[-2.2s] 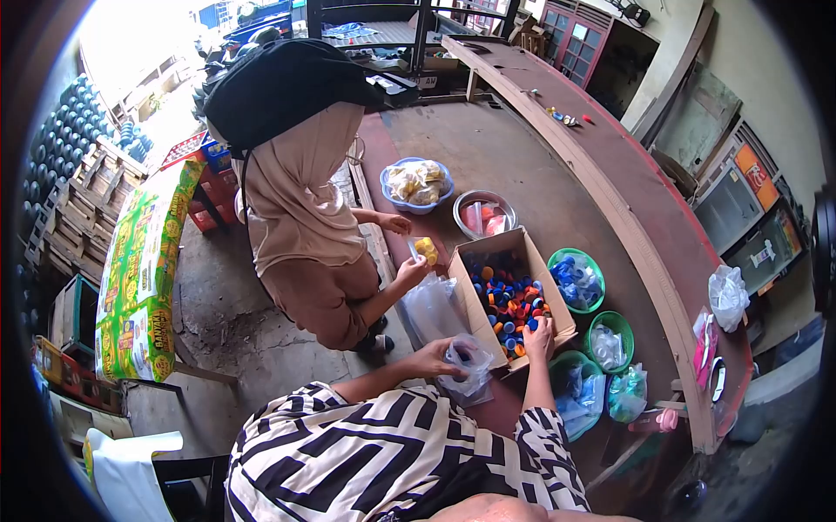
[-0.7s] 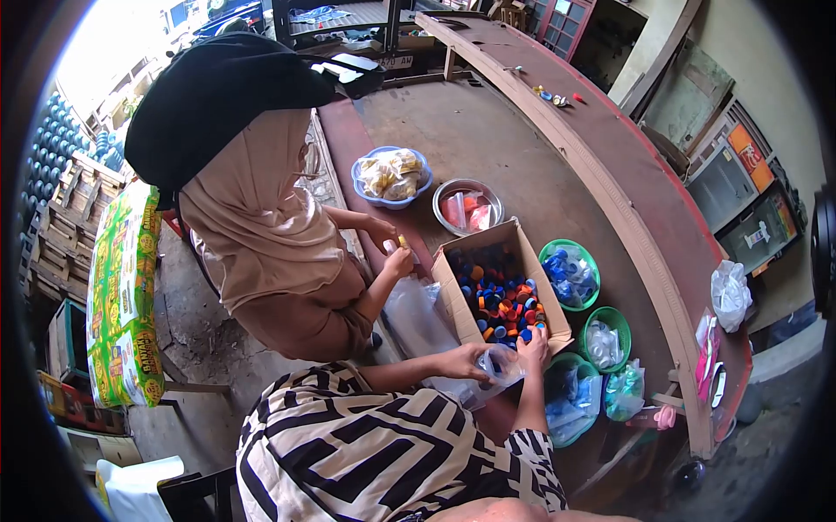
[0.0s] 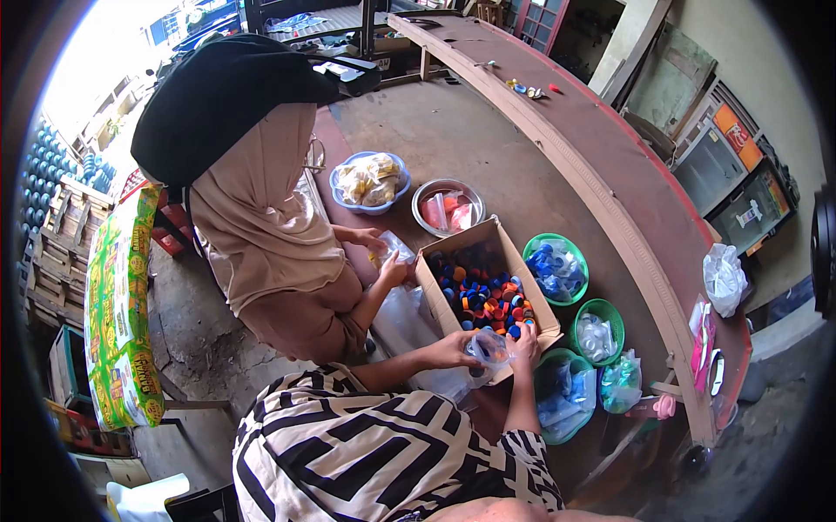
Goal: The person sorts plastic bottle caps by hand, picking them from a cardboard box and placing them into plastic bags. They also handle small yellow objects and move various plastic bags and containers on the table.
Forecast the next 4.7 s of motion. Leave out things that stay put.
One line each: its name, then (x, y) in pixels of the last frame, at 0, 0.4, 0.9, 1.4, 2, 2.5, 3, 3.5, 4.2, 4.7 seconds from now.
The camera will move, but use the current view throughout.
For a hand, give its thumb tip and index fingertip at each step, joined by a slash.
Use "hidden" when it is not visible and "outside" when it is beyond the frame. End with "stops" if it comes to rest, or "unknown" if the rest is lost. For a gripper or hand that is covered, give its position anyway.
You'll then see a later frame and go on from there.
clear plastic bag with blue caps: (486, 354) (478, 360) (468, 396) (480, 424) (490, 436) (490, 442) (486, 439) (486, 442) (488, 445) (501, 451)
dark blue bottle cap: (515, 331) (521, 328) (496, 414) hidden hidden hidden hidden hidden (547, 436) (521, 445)
left hand: (483, 363)/(494, 341) (472, 372)/(484, 352) (476, 391)/(482, 372) (485, 415)/(492, 399) (494, 422)/(499, 417) (495, 428)/(502, 423) (487, 422)/(495, 419) (488, 423)/(494, 426) (500, 432)/(505, 424) (510, 445)/(515, 428)
right hand: (508, 332)/(519, 320) (514, 325)/(523, 314) (504, 406)/(498, 401) (509, 428)/(495, 417) (503, 442)/(501, 441) (508, 445)/(502, 445) (513, 444)/(506, 441) (532, 441)/(524, 434) (537, 443)/(548, 426) (518, 446)/(535, 428)

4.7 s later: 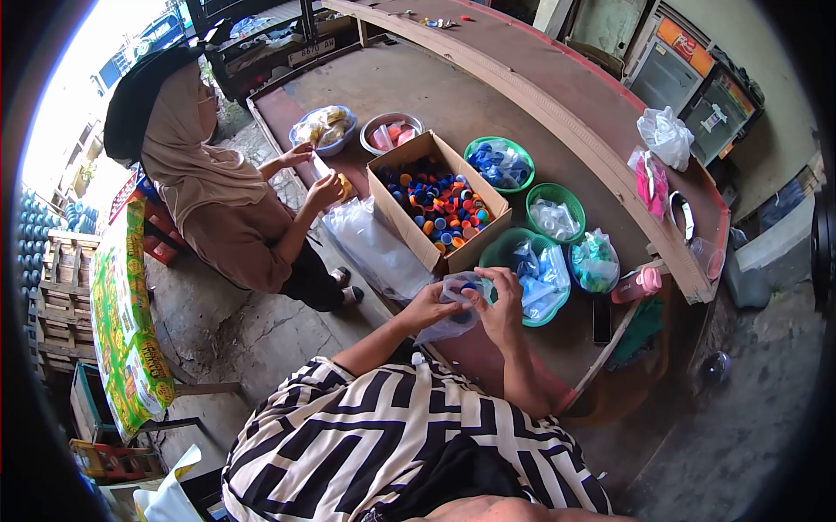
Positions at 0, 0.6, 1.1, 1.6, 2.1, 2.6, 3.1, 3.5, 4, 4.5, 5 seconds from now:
clear plastic bag with blue caps: (456, 305) (453, 313) (431, 296) (408, 276) (395, 252) (402, 225) (411, 206) (406, 216) (404, 221) (404, 221) (397, 214)
blue bottle cap: hidden hidden hidden hidden hidden (431, 213) (445, 228) hidden hidden hidden hidden
left hand: (466, 301)/(470, 287) (466, 320)/(472, 297) (424, 273)/(430, 263) (403, 251)/(402, 240) (388, 231)/(397, 226) (392, 217)/(403, 208) (385, 184)/(392, 176) (365, 197)/(371, 187) (363, 203)/(369, 192) (364, 205)/(372, 193) (368, 203)/(375, 193)
right hand: (465, 288)/(480, 269) (468, 298)/(477, 296) (438, 296)/(447, 290) (376, 207)/(372, 180) (423, 202)/(418, 188) (433, 213)/(429, 204) (453, 229)/(447, 218) (453, 229)/(449, 215) (455, 230)/(451, 212) (452, 230)/(449, 219) (452, 229)/(451, 212)

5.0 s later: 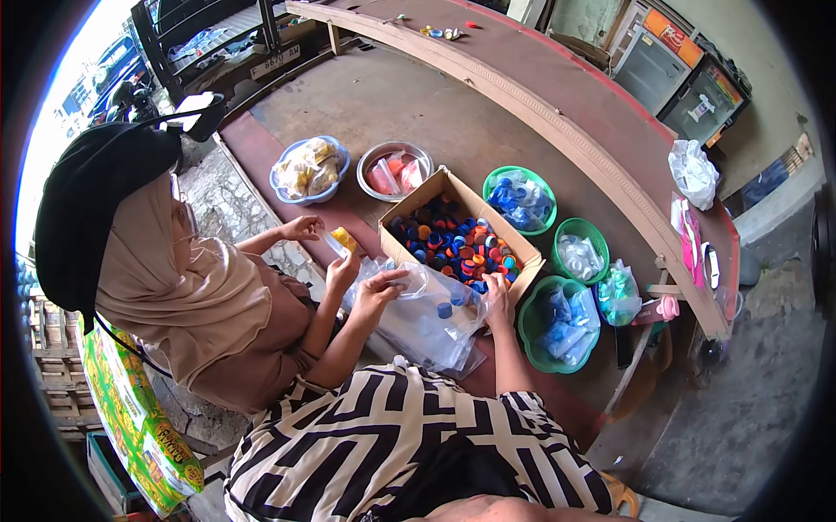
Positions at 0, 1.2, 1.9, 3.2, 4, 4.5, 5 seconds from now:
clear plastic bag with blue caps: (436, 295) (431, 308) (429, 327) (449, 325) (451, 325) stops
left hand: (400, 285)/(405, 270) (408, 299)/(414, 285) (410, 313)/(425, 292) (432, 316)/(449, 295) (439, 320)/(457, 301) (443, 322)/(459, 299) (436, 328)/(455, 305)
right hand: (486, 289)/(484, 271) (481, 285)/(486, 264) (435, 313)/(432, 295) (469, 291)/(468, 275) (483, 268)/(492, 253) (477, 300)/(478, 277) (484, 245)/(480, 238)

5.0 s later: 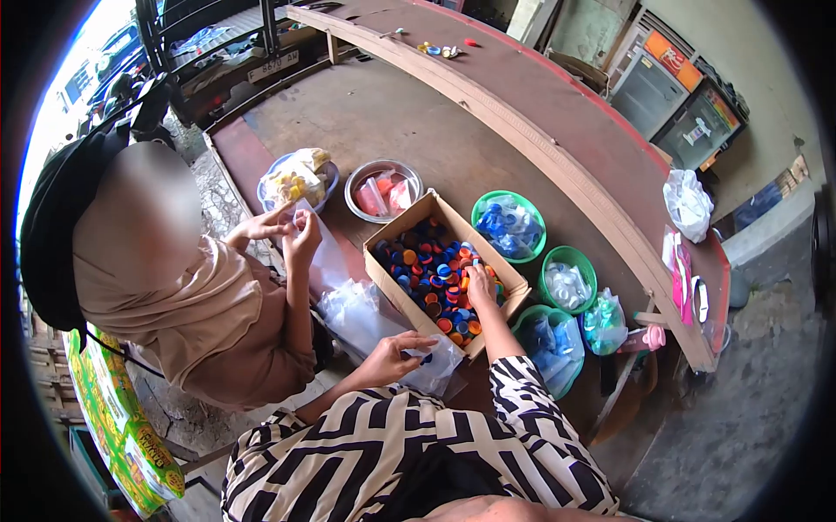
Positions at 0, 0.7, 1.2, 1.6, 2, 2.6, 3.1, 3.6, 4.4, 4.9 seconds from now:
clear plastic bag with blue caps: (432, 364) (433, 341) (424, 343) (417, 339) (423, 326) (429, 353) (454, 376) (479, 423) (490, 430) (492, 434)
blue bottle cap: hidden hidden hidden hidden (454, 266) hidden hidden (538, 416) hidden hidden
left hand: (417, 359)/(437, 338) (415, 339)/(433, 318) (407, 341)/(426, 322) (398, 340)/(416, 317) (404, 328)/(423, 305) (418, 342)/(435, 324) (448, 401)/(458, 357) (456, 443)/(463, 425) (452, 427)/(459, 408) (457, 422)/(461, 408)
right hand: (470, 271)/(467, 264) (466, 308)/(473, 291) (456, 278)/(456, 270) (453, 247)/(449, 244) (461, 266)/(463, 259) (438, 355)/(442, 346) (469, 373)/(483, 371) (519, 403)/(530, 403) (552, 415)/(551, 411) (549, 424)/(551, 422)

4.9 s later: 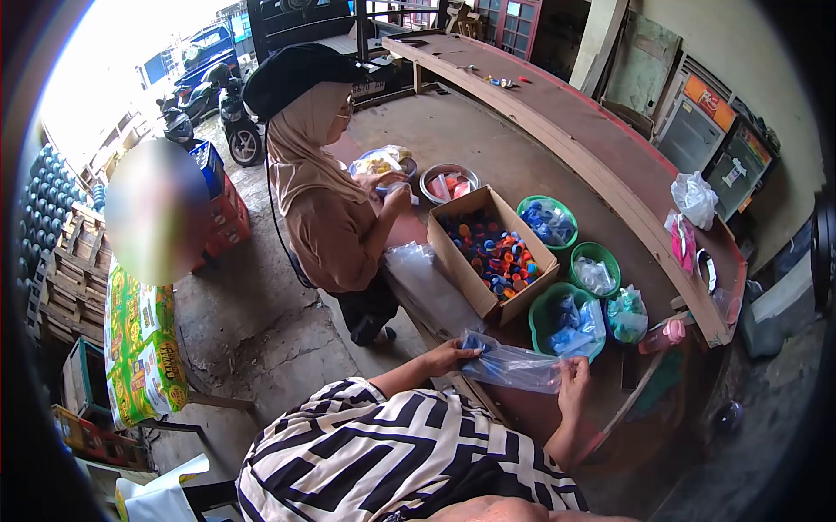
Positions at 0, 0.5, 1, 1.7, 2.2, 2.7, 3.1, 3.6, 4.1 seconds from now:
clear plastic bag with blue caps: (511, 365) (502, 368) (494, 369) (512, 344) (494, 333) (482, 336) (483, 323) (479, 312) (484, 311)
left hand: (480, 347)/(486, 343) (505, 360)/(501, 337) (495, 357)/(503, 335) (499, 327)/(510, 320) (502, 307)/(508, 301) (465, 303)/(466, 297) (463, 305)/(464, 300) (466, 299)/(471, 294) (475, 291)/(481, 285)
right hand: (563, 357)/(566, 359) (504, 363)/(513, 351) (501, 365)/(502, 348) (532, 341)/(539, 333) (481, 358)/(490, 346) (508, 349)/(509, 345) (523, 293)/(526, 287) (502, 267)/(508, 263) (515, 269)/(515, 270)

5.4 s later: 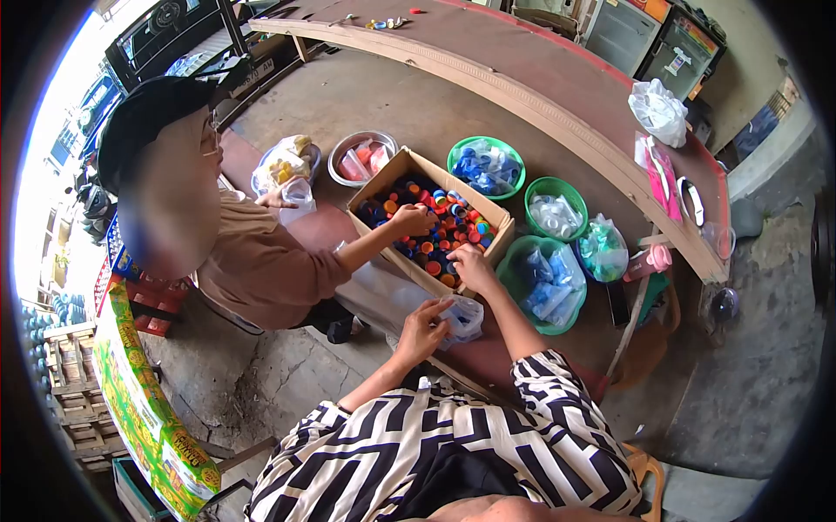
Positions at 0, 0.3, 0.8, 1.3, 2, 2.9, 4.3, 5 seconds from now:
clear plastic bag with blue caps: (458, 321) (450, 313) (450, 308) (445, 304) (452, 304) (450, 303) (449, 303) (472, 327)
left hand: (447, 319)/(451, 299) (436, 307)/(440, 288) (436, 294)/(442, 277) (430, 299)/(435, 279) (436, 294)/(441, 275) (438, 294)/(443, 276) (435, 296)/(439, 276) (476, 337)/(459, 278)
right hand: (456, 260)/(450, 253) (448, 252)/(444, 249) (460, 280)/(455, 277) (436, 255)/(435, 246) (457, 261)/(454, 256) (456, 244)/(457, 244) (447, 240)/(448, 238) (487, 333)/(488, 328)

